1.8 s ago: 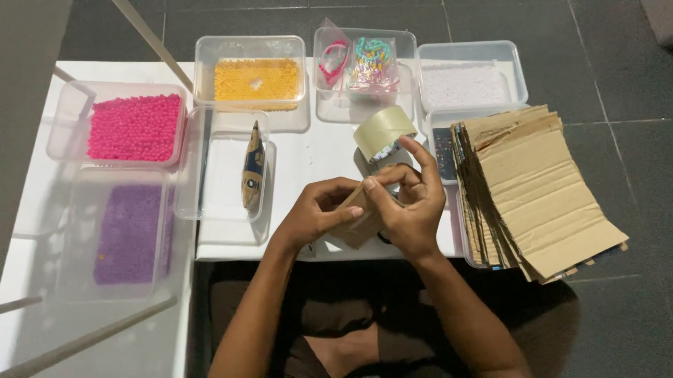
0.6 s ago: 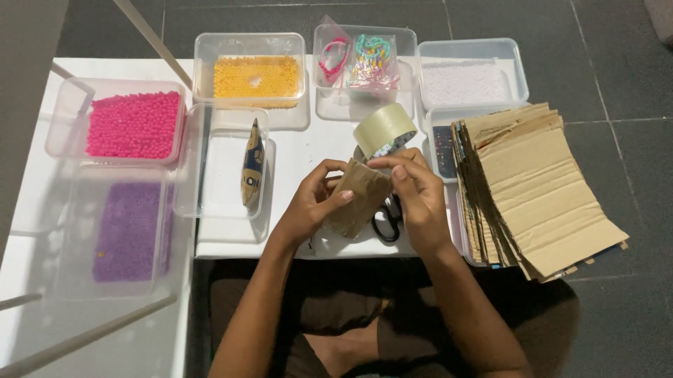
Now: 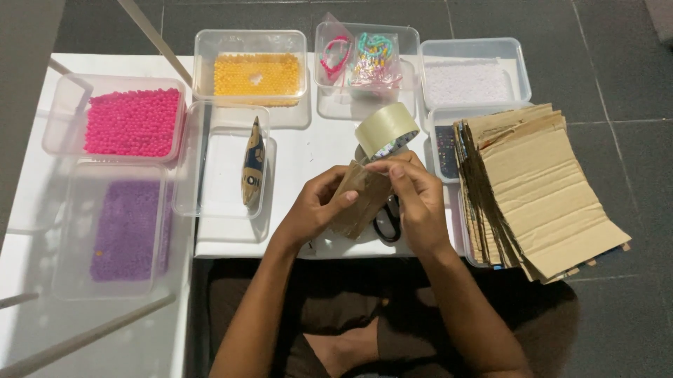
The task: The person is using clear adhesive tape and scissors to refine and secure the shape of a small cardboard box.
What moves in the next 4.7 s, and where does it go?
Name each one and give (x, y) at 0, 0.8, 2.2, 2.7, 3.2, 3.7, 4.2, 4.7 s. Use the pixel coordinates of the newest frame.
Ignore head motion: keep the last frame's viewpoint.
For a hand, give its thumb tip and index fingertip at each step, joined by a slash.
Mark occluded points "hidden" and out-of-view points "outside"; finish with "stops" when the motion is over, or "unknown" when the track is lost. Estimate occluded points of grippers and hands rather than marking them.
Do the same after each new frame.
small folded cardboard box: (359, 202) (363, 209) (362, 212) (360, 215) (357, 218) (358, 225) (359, 227) (375, 207)
left hand: (356, 195)/(364, 177) (352, 189)/(365, 184) (358, 195)/(366, 190) (353, 184)/(364, 194) (356, 192)/(363, 197) (359, 202)/(366, 203) (359, 201)/(369, 202) (378, 203)/(386, 187)
right hand: (393, 168)/(366, 168) (392, 166)/(363, 170) (387, 166)/(362, 173) (384, 166)/(361, 173) (378, 169)/(374, 174) (367, 176)/(367, 180) (365, 182)/(367, 184) (380, 186)/(381, 188)

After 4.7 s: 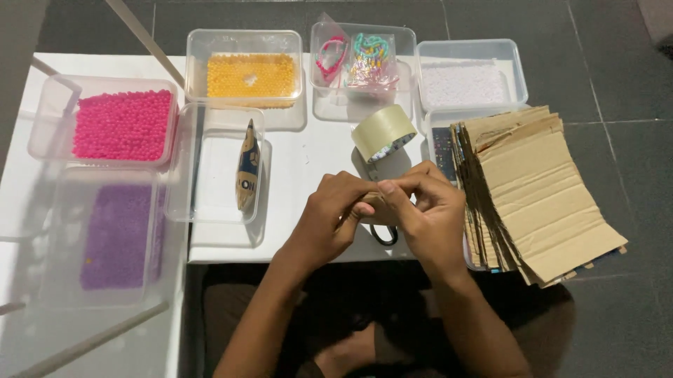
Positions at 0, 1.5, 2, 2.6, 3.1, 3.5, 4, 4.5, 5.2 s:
small folded cardboard box: (374, 208) (354, 189) (361, 178) (356, 180) (348, 189) (351, 198) (360, 206) (345, 192) (349, 187)
left hand: (378, 205)/(386, 188) (340, 182)/(345, 161) (342, 181)/(321, 164) (338, 187)/(327, 185) (330, 188)/(320, 191) (324, 192)/(322, 187) (327, 184)/(341, 181) (308, 172)/(310, 165) (351, 198)/(345, 182)
right hand: (381, 187)/(381, 189) (380, 195)/(367, 177) (360, 189)/(372, 182) (360, 194)/(365, 189) (357, 195)/(357, 186) (360, 203)/(356, 185) (375, 191)/(370, 168) (358, 186)/(353, 178) (363, 199)/(371, 159)

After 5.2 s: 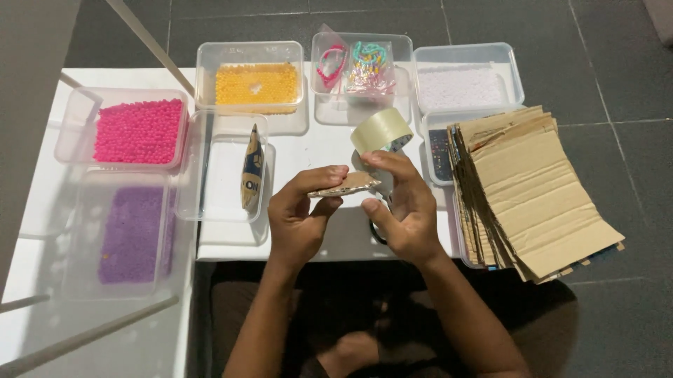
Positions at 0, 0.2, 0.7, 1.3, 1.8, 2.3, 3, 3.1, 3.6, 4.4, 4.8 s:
small folded cardboard box: (346, 186) (337, 186) (303, 205) (294, 209) (295, 208) (321, 191) (336, 184) (335, 185) (337, 193) stops
roll of clear adhesive tape: (382, 134) (382, 134) (382, 134) (382, 134) (382, 134) (382, 134) (384, 139) (377, 137) (378, 168) (373, 180) (362, 179)
left hand: (348, 197)/(342, 182) (334, 195)/(331, 181) (259, 206)/(252, 187) (263, 212)/(251, 182) (237, 177)/(255, 180) (265, 183)/(301, 160) (343, 205)/(311, 176) (342, 203)/(305, 170) (353, 194)/(351, 174) (360, 185)/(359, 185) (351, 184)/(356, 189)
right hand: (359, 198)/(367, 159) (356, 200)/(373, 154) (344, 213)/(370, 200) (339, 225)/(336, 220) (340, 226)/(345, 229) (372, 185)/(365, 188) (381, 184)/(387, 134) (384, 181)/(390, 128) (400, 197)/(389, 148) (394, 203)/(373, 163) (388, 206)/(365, 164)

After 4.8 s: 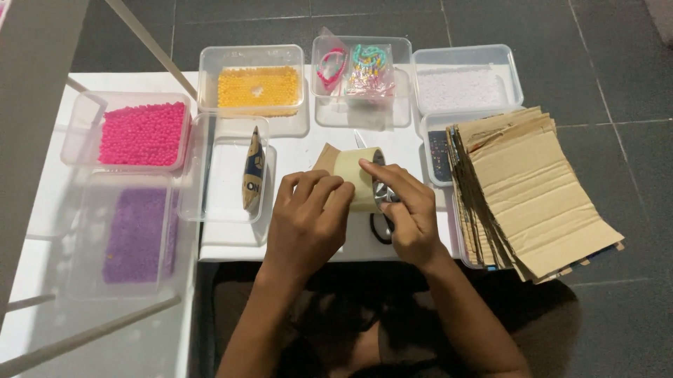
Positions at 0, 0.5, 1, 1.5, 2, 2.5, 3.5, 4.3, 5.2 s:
roll of clear adhesive tape: (359, 180) (351, 168) (365, 163) (389, 160) (385, 165) (387, 164) (356, 154) (371, 160) (351, 155)
black-handled scissors: (382, 217) (382, 217) (382, 217) (382, 217) (382, 217) (382, 217) (382, 217) (382, 217) (389, 196)
left hand: (348, 185)/(353, 190) (313, 169)/(314, 174) (317, 168)/(323, 173) (341, 163)/(348, 170) (331, 169)/(337, 174) (323, 172)/(329, 176) (305, 164)/(310, 171) (314, 171)/(321, 179) (297, 166)/(303, 176)
right hand: (385, 206)/(361, 165) (357, 200)/(386, 134) (362, 194)/(393, 131) (415, 180)/(404, 125) (422, 173)/(393, 133) (427, 166)/(396, 130) (364, 183)/(401, 130) (397, 160)/(383, 160) (391, 204)/(395, 186)

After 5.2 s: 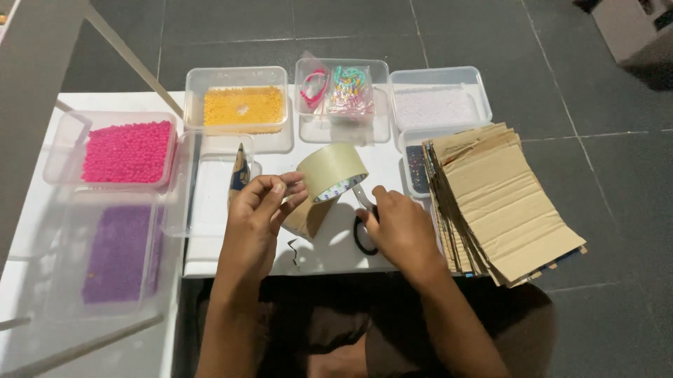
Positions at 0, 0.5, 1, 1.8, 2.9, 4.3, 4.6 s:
roll of clear adhesive tape: (332, 172) (331, 172) (331, 172) (326, 172) (316, 147) (341, 151) (357, 154)
black-handled scissors: (367, 211) (367, 208) (365, 205) (365, 207) (341, 252) (338, 241) (341, 227)
left hand: (280, 184)/(286, 193) (280, 182)/(284, 191) (280, 184)/(283, 194) (280, 183)/(283, 191) (261, 147)/(267, 154) (279, 161)/(286, 166) (296, 160)/(302, 165)
right hand: (373, 218)/(376, 201) (368, 227)/(371, 205) (373, 230)/(369, 198) (368, 231)/(374, 201) (359, 306)/(344, 273) (358, 288)/(329, 255) (355, 253)/(332, 238)

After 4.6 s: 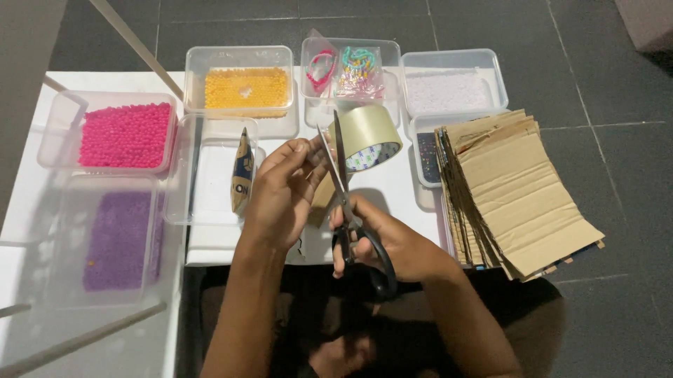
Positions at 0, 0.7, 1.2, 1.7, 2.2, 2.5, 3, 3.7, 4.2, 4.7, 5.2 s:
small folded cardboard box: (322, 197) (322, 197) (322, 197) (322, 197) (322, 197) (322, 197) (322, 197) (322, 197) (322, 197) (322, 197) (325, 180)
roll of clear adhesive tape: (366, 138) (378, 152) (379, 151) (371, 129) stops
black-handled scissors: (349, 215) (361, 204) (363, 202) (362, 204) (362, 206) (374, 206) (372, 205) (367, 198) stops
small piece of clear tape: hidden hidden hidden (336, 157) (312, 162) (309, 168) (320, 178) (342, 183) (342, 182) (358, 177) (372, 175)
left hand: (299, 144)/(305, 150) (322, 150)/(329, 153) (322, 149)/(329, 154) (321, 147)/(329, 152) (300, 157)/(313, 160) (306, 171)/(309, 174) (323, 177)/(325, 180) (337, 179)/(339, 182) (341, 181)/(346, 178) (319, 178)/(301, 161) (330, 208)/(305, 148)
right hand: (362, 243)/(336, 227) (366, 195)/(348, 214) (375, 189)/(349, 211) (363, 191)/(351, 208) (345, 227)/(363, 214) (373, 237)/(386, 204) (381, 234)/(385, 215) (346, 200)/(340, 180) (343, 198)/(342, 175) (358, 180)/(361, 178) (374, 175)/(376, 180)

